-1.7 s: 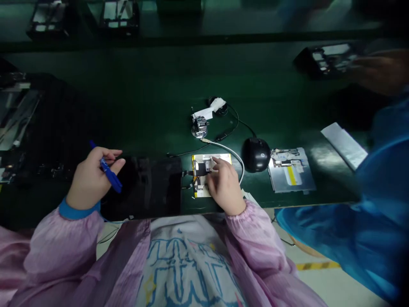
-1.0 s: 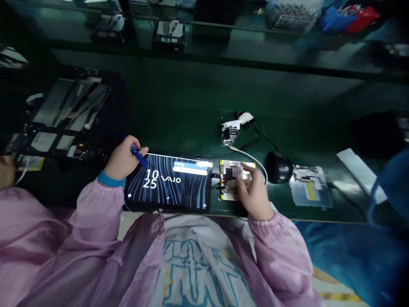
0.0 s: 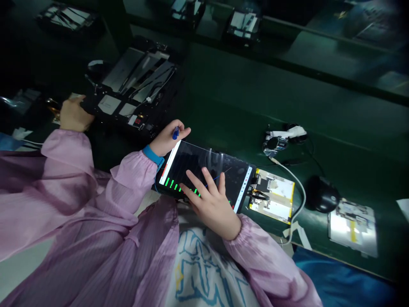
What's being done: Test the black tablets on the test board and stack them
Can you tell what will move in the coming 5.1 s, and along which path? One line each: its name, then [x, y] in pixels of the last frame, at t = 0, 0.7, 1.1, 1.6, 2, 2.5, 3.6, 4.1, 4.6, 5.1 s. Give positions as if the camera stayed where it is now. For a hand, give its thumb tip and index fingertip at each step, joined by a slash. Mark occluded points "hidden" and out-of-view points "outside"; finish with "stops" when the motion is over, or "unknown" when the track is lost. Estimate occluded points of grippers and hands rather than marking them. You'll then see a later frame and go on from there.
blue marker pen: [176, 133] [164, 118] [166, 118] [171, 121] [170, 121] [176, 132] [173, 129] [172, 130] [169, 127] [170, 126]
clear protective film: hidden [199, 173] [196, 173] [282, 236] [226, 219] [217, 199] [274, 162] [235, 175] [206, 173] hidden
left hand: [191, 129]/[183, 133] [177, 108]/[178, 126] [181, 108]/[179, 129] [187, 113]/[181, 129] [187, 113]/[180, 128] [190, 140]/[184, 130] [191, 132]/[182, 130] [190, 127]/[181, 131] [188, 121]/[182, 129] [190, 122]/[182, 129]
right hand: [192, 199]/[180, 186] [182, 134]/[181, 136] [211, 160]/[210, 165] [344, 198]/[346, 201] [264, 221]/[263, 218] outside/[181, 221] [352, 90]/[302, 107] [250, 176]/[235, 160] [194, 189]/[189, 168] [244, 195]/[250, 177]

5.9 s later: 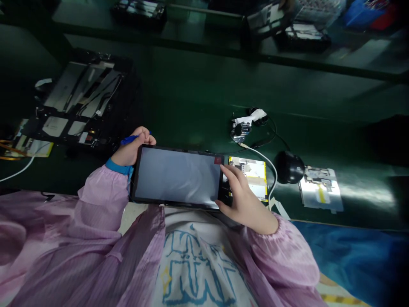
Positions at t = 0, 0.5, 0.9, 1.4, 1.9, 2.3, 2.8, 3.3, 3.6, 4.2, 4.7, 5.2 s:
black tablet: [179, 177] [179, 177] [179, 177] [178, 178] [178, 178] [178, 175] [181, 172] [183, 169] [182, 169] [180, 171] [182, 171] [182, 175]
blue marker pen: [130, 140] [130, 140] [131, 140] [132, 141] [134, 141] [132, 139] [140, 135] [149, 131] [148, 131] [144, 134] [144, 133] [139, 138]
white USB cable: [272, 166] [272, 166] [272, 166] [272, 166] [272, 166] [272, 166] [281, 167] [278, 171] [276, 171] [275, 172] [270, 174] [269, 176]
left hand: [147, 132]/[146, 139] [146, 132]/[147, 139] [150, 133]/[147, 139] [148, 134]/[147, 140] [148, 136]/[147, 140] [150, 130]/[147, 138] [158, 127]/[150, 135] [164, 125]/[152, 133] [163, 124]/[151, 133] [159, 125]/[149, 132] [155, 125]/[151, 134] [154, 133]/[148, 138]
right hand: [219, 199]/[220, 166] [219, 201]/[220, 167] [218, 199]/[219, 168] [188, 207]/[179, 196] [187, 207]/[178, 199] [245, 163]/[240, 156] [242, 158]/[240, 158] [236, 177]/[234, 176] [234, 179]/[230, 178] [233, 177]/[230, 176] [228, 178]/[226, 176] [227, 182]/[224, 179]

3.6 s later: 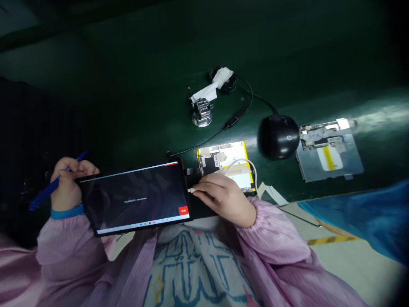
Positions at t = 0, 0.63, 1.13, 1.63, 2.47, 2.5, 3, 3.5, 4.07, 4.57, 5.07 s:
white USB cable: [249, 163] [249, 162] [246, 164] [246, 166] [259, 155] [258, 154] [252, 154] stops
black earphone cable: [235, 119] [235, 119] [235, 119] [235, 119] [235, 119] [235, 119] [234, 118] [228, 126] [227, 124] [216, 131] [205, 140]
left hand: [67, 168]/[78, 172] [71, 167]/[80, 169] [59, 174]/[80, 172] [70, 177]/[81, 176] unknown
right hand: [195, 192]/[191, 190] [193, 189]/[191, 188] [190, 191]/[187, 188] [189, 196]/[183, 196] [201, 168]/[192, 168] [199, 162]/[190, 161] [189, 162]/[187, 160] [190, 193]/[188, 187] [190, 191]/[187, 188] [188, 192]/[186, 190] [187, 197]/[185, 193]

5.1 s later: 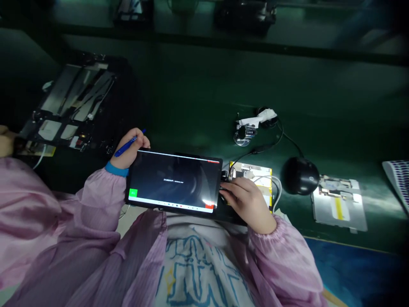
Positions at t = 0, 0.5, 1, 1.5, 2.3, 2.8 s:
right hand: [221, 190]/[220, 187] [223, 190]/[220, 193] [202, 166]/[210, 144] [143, 229]/[135, 220] [211, 207]/[206, 192] [240, 176]/[227, 170]

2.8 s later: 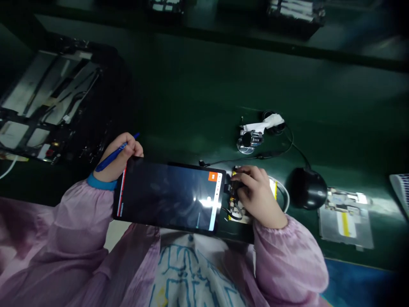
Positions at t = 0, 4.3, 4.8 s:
right hand: [243, 189]/[229, 182] [241, 196]/[234, 194] [244, 198]/[240, 198]

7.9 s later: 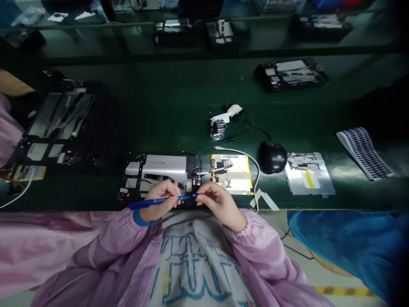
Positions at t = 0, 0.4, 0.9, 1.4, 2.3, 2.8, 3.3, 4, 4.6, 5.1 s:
black tablet: [161, 179] [161, 179] [161, 179] [158, 184] [168, 195] [178, 190] [179, 152] [131, 79] [100, 68] [100, 68]
blue marker pen: [157, 202] [157, 216] [118, 216] [105, 204] [74, 226] [33, 200] [36, 178] stops
blue pen cap: [194, 195] [185, 209] hidden hidden hidden hidden hidden hidden hidden hidden
stack of black tablets: [61, 126] [61, 126] [61, 126] [61, 126] [61, 126] [61, 126] [61, 126] [61, 126] [69, 144] [119, 122]
left hand: [178, 195]/[173, 198] [181, 212]/[176, 216] [140, 203]/[138, 203] [114, 187]/[117, 183] [79, 212]/[82, 209] [37, 190]/[44, 201] [75, 193]/[77, 192] [72, 193]/[68, 189] [26, 176]/[54, 165] [66, 137]/[86, 132]
right hand: [196, 195]/[199, 195] [183, 212]/[190, 212] [208, 136]/[213, 119] [207, 150]/[215, 135] [194, 202]/[199, 188] [205, 196]/[209, 177] [219, 150]/[228, 133] [152, 76]/[155, 64] [100, 91]/[105, 103] unknown

